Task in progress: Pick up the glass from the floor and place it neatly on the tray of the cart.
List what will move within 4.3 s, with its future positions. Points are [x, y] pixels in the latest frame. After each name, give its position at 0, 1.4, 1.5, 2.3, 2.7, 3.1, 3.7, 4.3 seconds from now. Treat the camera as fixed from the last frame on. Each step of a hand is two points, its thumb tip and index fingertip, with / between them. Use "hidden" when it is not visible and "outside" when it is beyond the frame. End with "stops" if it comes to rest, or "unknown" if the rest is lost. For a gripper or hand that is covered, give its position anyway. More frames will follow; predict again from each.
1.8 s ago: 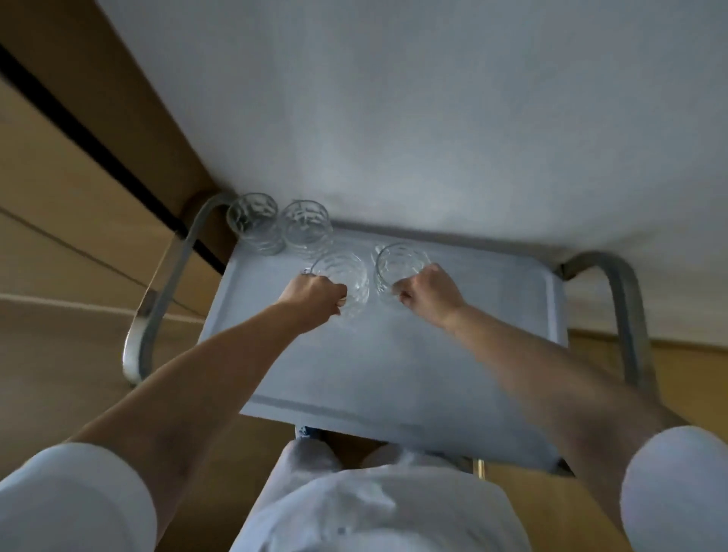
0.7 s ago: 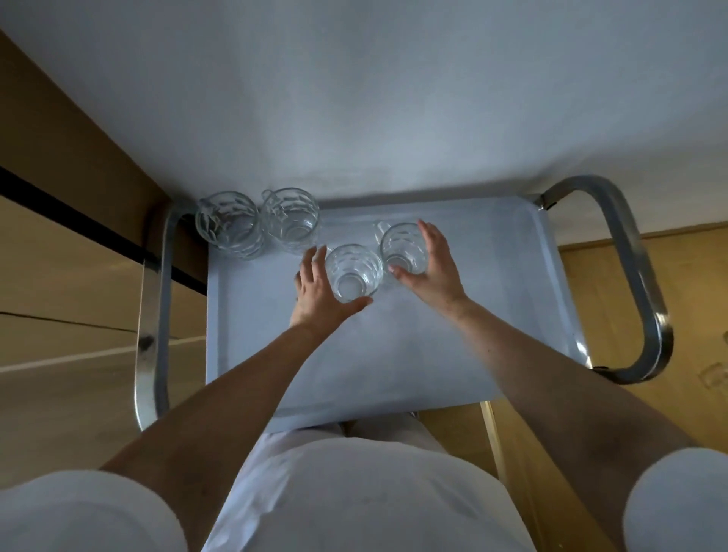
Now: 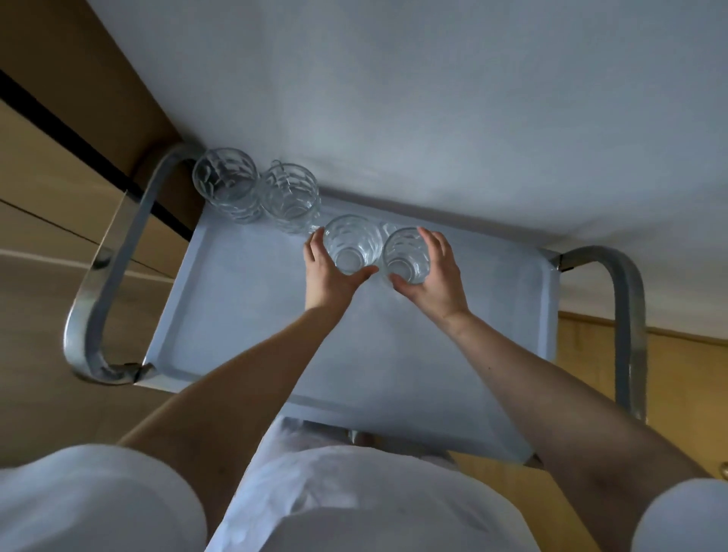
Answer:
dimpled glass mug: [351, 245] [356, 209] [355, 210] [355, 210] hidden hidden hidden hidden
dimpled glass mug: [407, 255] [407, 218] [409, 219] [409, 219] [409, 219] hidden hidden hidden
left hand: [374, 266]/[319, 227] [362, 235]/[351, 173] [365, 234]/[354, 175] [508, 338]/[537, 278] outside outside outside outside
right hand: [391, 276]/[420, 230] [389, 234]/[431, 188] [389, 234]/[439, 189] [536, 357]/[611, 350] outside outside outside outside

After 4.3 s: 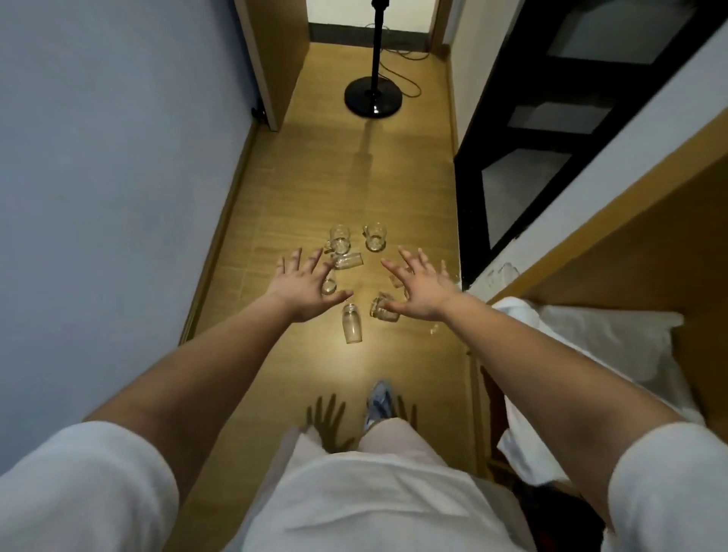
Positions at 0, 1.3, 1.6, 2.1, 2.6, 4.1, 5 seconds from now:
dimpled glass mug: [340, 239] [340, 239] [340, 239] [338, 238] [336, 236] [204, 168] outside
dimpled glass mug: [375, 237] [375, 237] [375, 237] [378, 235] [378, 233] [271, 107] outside
left hand: [352, 290]/[335, 252] [342, 193]/[337, 176] [349, 219]/[342, 206] [353, 239]/[346, 235] [344, 237]/[342, 241] [222, 151]/[216, 155] unknown
right hand: [378, 302]/[383, 257] [364, 194]/[374, 180] [367, 214]/[378, 202] [364, 239]/[368, 236] [369, 237]/[369, 238] [278, 113]/[278, 110] outside

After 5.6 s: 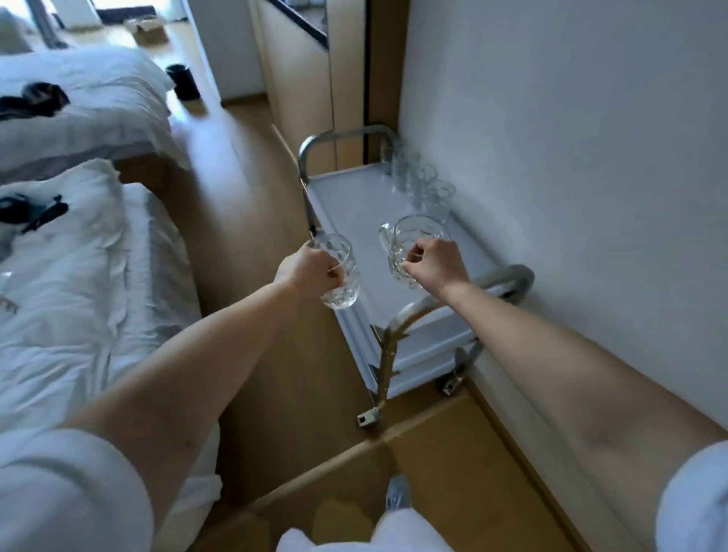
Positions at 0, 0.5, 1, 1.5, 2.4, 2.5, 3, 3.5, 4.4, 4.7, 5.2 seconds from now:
dimpled glass mug: [336, 271] [354, 203] [401, 220] [421, 220] [443, 209] [446, 207] [454, 200] [455, 202] [451, 184] hidden hidden
dimpled glass mug: [416, 247] [415, 210] [453, 247] [451, 254] [462, 247] [465, 247] [476, 236] [480, 235] hidden hidden hidden
left hand: [338, 270]/[338, 272] [353, 215]/[351, 220] [391, 229]/[387, 233] [406, 225]/[411, 231] [406, 208]/[410, 214] [409, 207]/[415, 212] [436, 200]/[442, 214] [436, 206]/[444, 214] [449, 220]/[477, 218] [451, 279]/[490, 288] outside
right hand: [405, 266]/[410, 266] [405, 221]/[407, 223] [439, 253]/[438, 257] [433, 254]/[434, 258] [443, 246]/[443, 253] [446, 245]/[446, 252] [460, 234]/[458, 242] [462, 235]/[460, 241] [437, 238]/[460, 246] [440, 303]/[474, 334] outside

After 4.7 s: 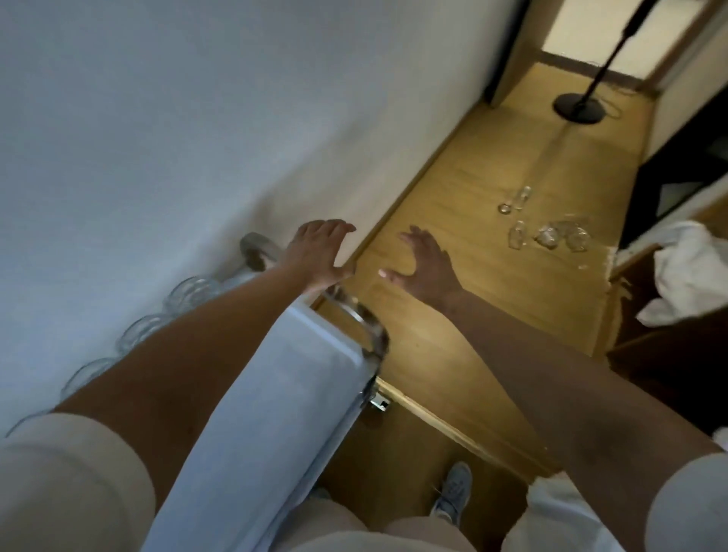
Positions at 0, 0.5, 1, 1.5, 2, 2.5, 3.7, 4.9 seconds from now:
left hand: [357, 262]/[353, 224] [609, 228]/[607, 192] [641, 168]/[643, 142] [620, 121]/[623, 106] [621, 102]/[620, 91] [587, 123]/[588, 118] [525, 188]/[525, 176] [515, 206]/[511, 195]
right hand: [382, 270]/[400, 233] [635, 233]/[663, 199] [659, 185]/[689, 158] [651, 133]/[676, 115] [644, 112]/[656, 96] [618, 129]/[630, 124] [543, 211]/[545, 209] [518, 225]/[532, 228]

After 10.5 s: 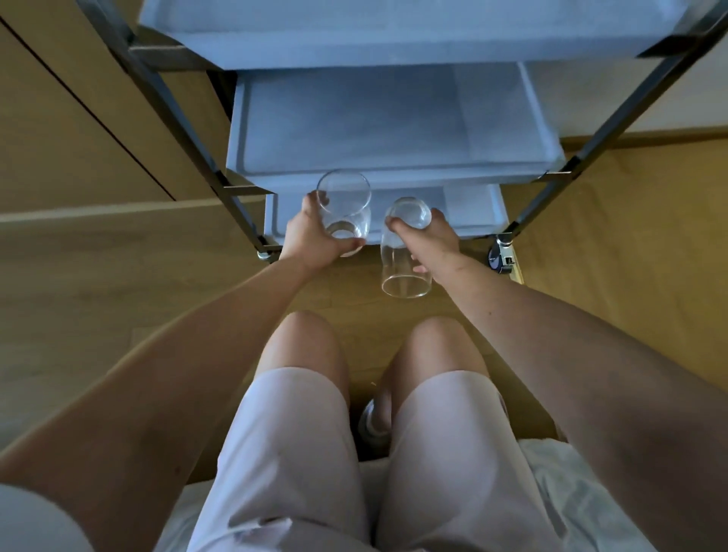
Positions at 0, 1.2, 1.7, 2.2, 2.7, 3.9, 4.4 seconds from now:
tall smooth drinking glass: [345, 211] [290, 123] [290, 107] [285, 105] [285, 105] [292, 108] [277, 95]
tall smooth drinking glass: [406, 248] [368, 159] [359, 164] [353, 190] [344, 142] [344, 112] [324, 97]
left hand: [363, 237]/[326, 197] [310, 142]/[273, 121] [312, 124]/[272, 115] [338, 216]/[344, 151] [357, 165]/[334, 113] [315, 138]/[273, 119] [296, 124]/[261, 110]
right hand: [386, 217]/[417, 213] [343, 129]/[363, 128] [338, 135]/[360, 133] [340, 155]/[361, 162] [384, 152]/[376, 155] [329, 138]/[365, 108] [313, 125]/[347, 110]

